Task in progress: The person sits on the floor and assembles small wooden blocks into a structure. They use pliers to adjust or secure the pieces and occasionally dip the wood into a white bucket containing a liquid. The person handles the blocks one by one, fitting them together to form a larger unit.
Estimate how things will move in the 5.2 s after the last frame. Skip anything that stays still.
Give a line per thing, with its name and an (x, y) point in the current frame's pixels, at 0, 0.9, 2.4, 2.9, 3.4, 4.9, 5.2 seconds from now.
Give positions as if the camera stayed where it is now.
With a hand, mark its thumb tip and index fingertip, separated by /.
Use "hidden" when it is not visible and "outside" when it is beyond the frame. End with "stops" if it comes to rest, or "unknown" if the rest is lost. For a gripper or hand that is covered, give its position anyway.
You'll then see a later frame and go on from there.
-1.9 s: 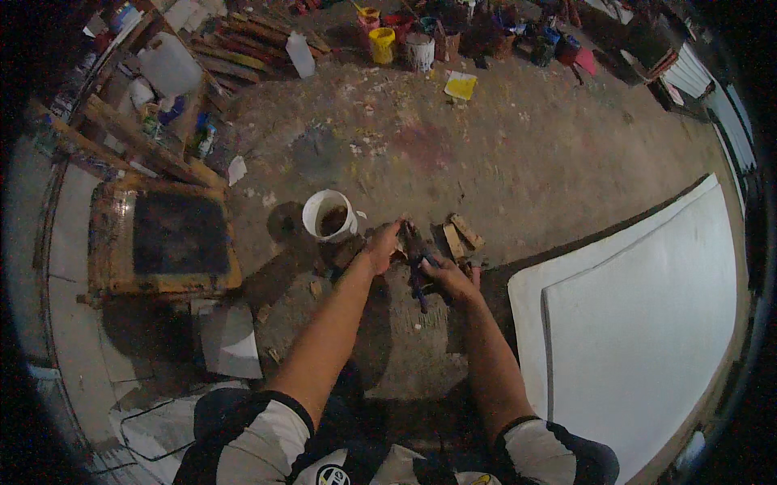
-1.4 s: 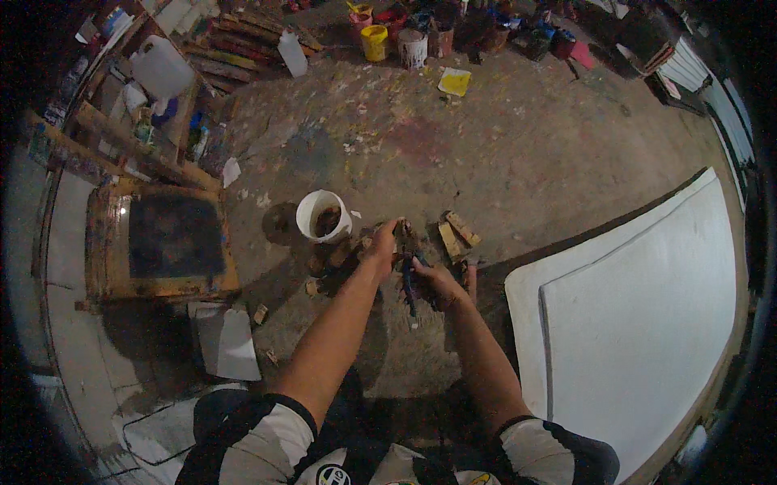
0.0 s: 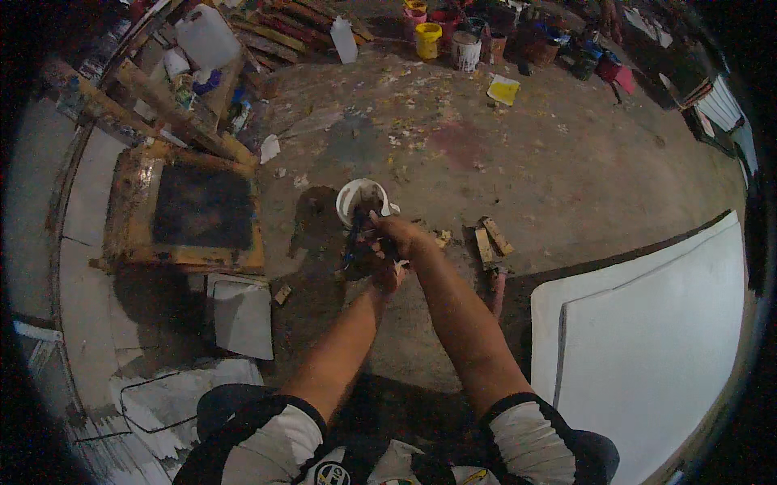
dark-handled pliers: (358, 236) (426, 281) (351, 237) (462, 257) (420, 291) (426, 285) (417, 317)
short wooden block: (282, 293) (282, 293) (282, 293) (282, 293) (282, 293) (309, 284) (412, 263)
left hand: (383, 236)/(393, 240) (403, 203)/(427, 221) (348, 257)/(352, 261) (432, 250)/(420, 252) (408, 273)/(399, 257) (321, 285)/(307, 280) (415, 269)/(405, 255)
right hand: (370, 215)/(365, 232) (430, 267)/(421, 273) (362, 216)/(356, 237) (476, 251)/(464, 260) (431, 280)/(448, 271) (420, 297)/(433, 280) (423, 301)/(430, 287)

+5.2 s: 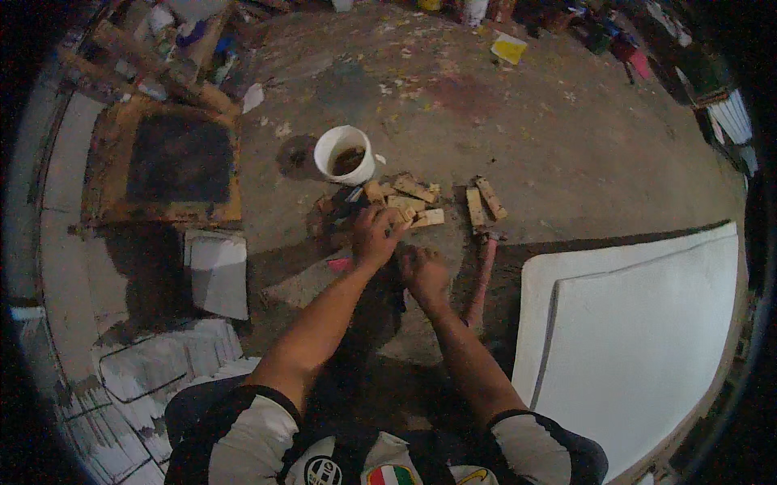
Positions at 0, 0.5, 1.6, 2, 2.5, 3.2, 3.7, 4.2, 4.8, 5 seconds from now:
dark-handled pliers: (402, 279) (413, 291) (413, 291) (413, 291) (413, 291) (413, 291) (396, 267) (422, 241) (427, 242) (424, 249)
red-handled hammer: (484, 273) (484, 273) (496, 239) (499, 237) (477, 227) (488, 235) (494, 261) stops
short wooden block: (398, 218) (455, 216) (455, 216) (452, 218) (449, 220) (454, 219) (415, 196) (402, 190) (416, 217) (412, 223)
left hand: (404, 225)/(394, 210) (452, 226)/(445, 210) (449, 226)/(445, 210) (448, 228)/(445, 212) (449, 224)/(444, 209) (443, 219)/(443, 206) (401, 189)/(411, 193) (397, 186)/(409, 188) (414, 198)/(424, 203) (417, 202)/(428, 210)
right hand: (410, 261)/(420, 247) (472, 256)/(495, 251) (467, 251)/(494, 245) (477, 254)/(498, 242) (467, 246)/(483, 217) (474, 253)/(491, 225) (393, 286)/(408, 267) (423, 248)/(423, 239) (435, 233)/(423, 239) (427, 236)/(418, 245)

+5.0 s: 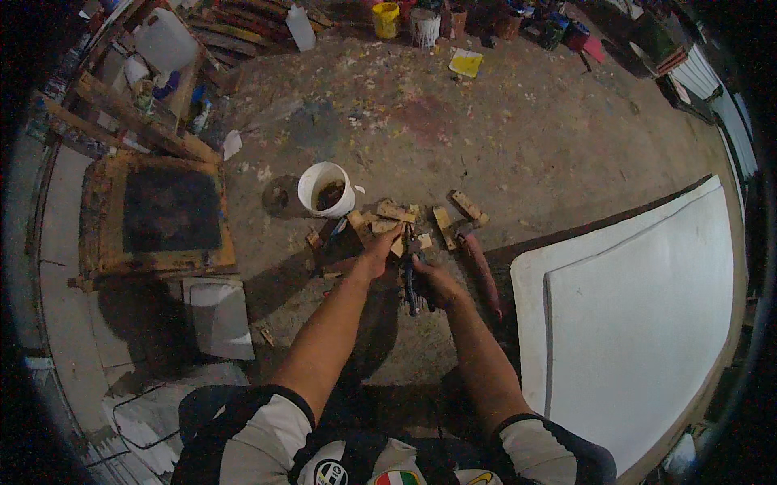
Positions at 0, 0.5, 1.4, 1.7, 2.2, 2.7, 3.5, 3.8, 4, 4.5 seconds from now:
dark-handled pliers: (412, 267) (405, 261) (412, 269) (419, 283) (401, 261) (327, 229) (376, 289) (385, 285) (385, 299) (389, 312)
short wooden block: (397, 245) (393, 250) (386, 260) hidden hidden hidden hidden hidden hidden hidden
small wood fragment: (266, 336) (266, 336) (266, 336) (266, 336) (266, 336) (266, 336) (266, 336) (269, 335) (271, 335) (299, 258)
left hand: (399, 225)/(410, 231) (393, 225)/(401, 205) (397, 233)/(413, 249) (387, 234)/(401, 245) (339, 211)/(345, 208) (278, 228)/(292, 228) (329, 277)/(320, 274) (275, 327)/(269, 332) (273, 330)/(271, 335) (295, 267)/(298, 268)
right hand: (413, 255)/(406, 266) (412, 242)/(401, 255) (405, 266)/(407, 262) (402, 261)/(407, 270) (396, 238)/(394, 253) (326, 208)/(325, 220) (368, 283)/(378, 273) (378, 285)/(389, 279) (375, 298)/(388, 301) (372, 314)/(377, 300)

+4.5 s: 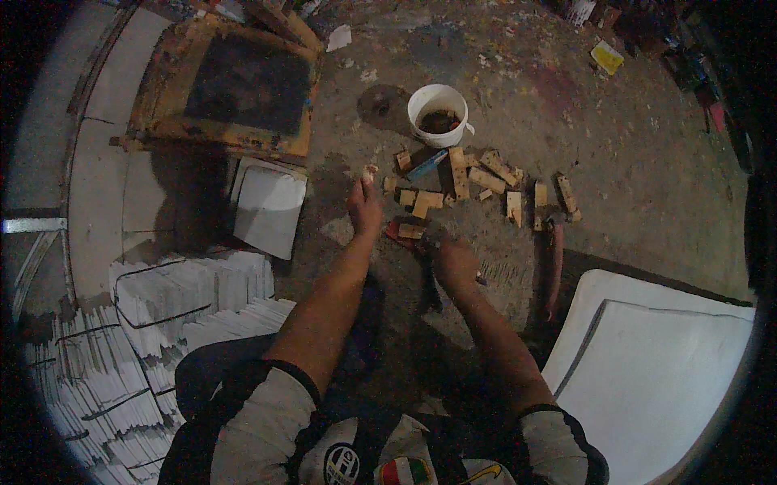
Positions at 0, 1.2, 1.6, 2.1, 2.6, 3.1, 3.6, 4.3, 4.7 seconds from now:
small wood fragment: (369, 175) (367, 191) (360, 188) (451, 187) (514, 207) (528, 207) (524, 201) (519, 200) (513, 201)
left hand: (358, 182)/(359, 184) (362, 190)/(375, 197) (363, 186)/(373, 189) (435, 181)/(442, 183) (500, 209)/(501, 194) (514, 211)/(513, 197) (507, 197)/(509, 188) (505, 186)/(510, 180) (498, 183)/(500, 190)
right hand: (422, 258)/(431, 245) (403, 243)/(403, 225) (418, 176)/(425, 159) (460, 178)/(461, 179) (518, 204)/(516, 207) (521, 211)/(526, 203) (528, 208)/(531, 204) (516, 204)/(519, 199) (514, 210)/(520, 203)

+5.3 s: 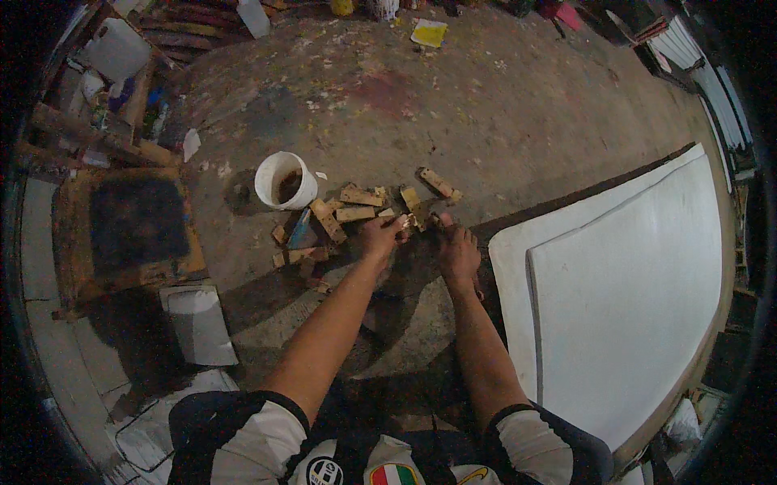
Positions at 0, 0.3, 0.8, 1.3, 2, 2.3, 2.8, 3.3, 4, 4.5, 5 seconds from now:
red-handled hammer: (452, 236) (450, 225) (435, 227) (433, 222) (434, 220) (425, 221) (430, 225) (431, 221) (430, 227) (428, 230) (441, 231)
right hand: (443, 238)/(457, 228) (447, 232)/(453, 221) (436, 239)/(441, 218) (435, 228)/(440, 212) (440, 229)/(440, 207) (432, 230)/(436, 206) (430, 239)/(436, 216) (433, 236)/(441, 210) (434, 246)/(438, 220) (429, 248)/(437, 224) (435, 248)/(443, 225)

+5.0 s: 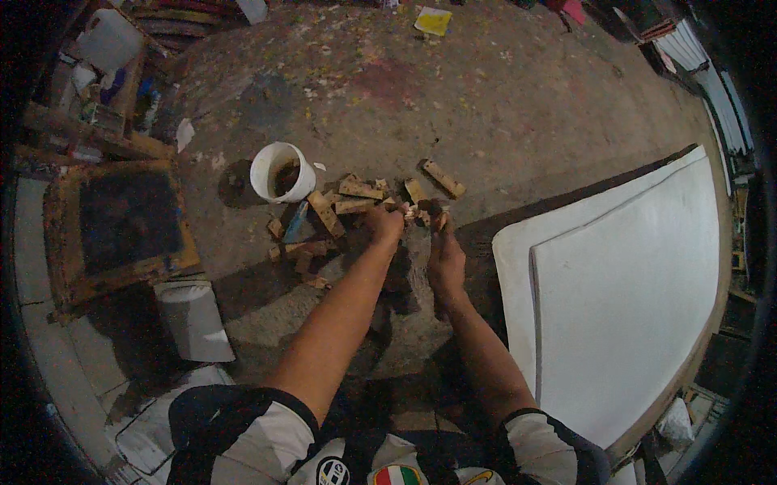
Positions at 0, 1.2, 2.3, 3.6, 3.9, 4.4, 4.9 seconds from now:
red-handled hammer: (437, 226) (450, 241) stops
blue utility knife: (296, 222) (296, 222) (296, 222) (296, 222) (287, 222) (331, 199) (321, 193)
long wooden block: (325, 213) (325, 213) (325, 213) (325, 213) (325, 206) (354, 213) hidden
yellowish wooden block: (415, 194) (415, 194) (415, 194) (415, 194) (415, 194) (415, 194) (388, 187)
left hand: (397, 209)/(398, 206) (368, 206)/(380, 214) (316, 211)/(334, 213) (319, 246)/(296, 234) (297, 227)/(284, 216) (333, 208)/(322, 190) (330, 199)/(308, 183)
right hand: (431, 240)/(439, 217) (379, 221)/(384, 219) (329, 198)/(328, 187) (344, 229)/(350, 205) (350, 218)/(351, 198) (373, 232)/(379, 208) (402, 197)/(410, 176)

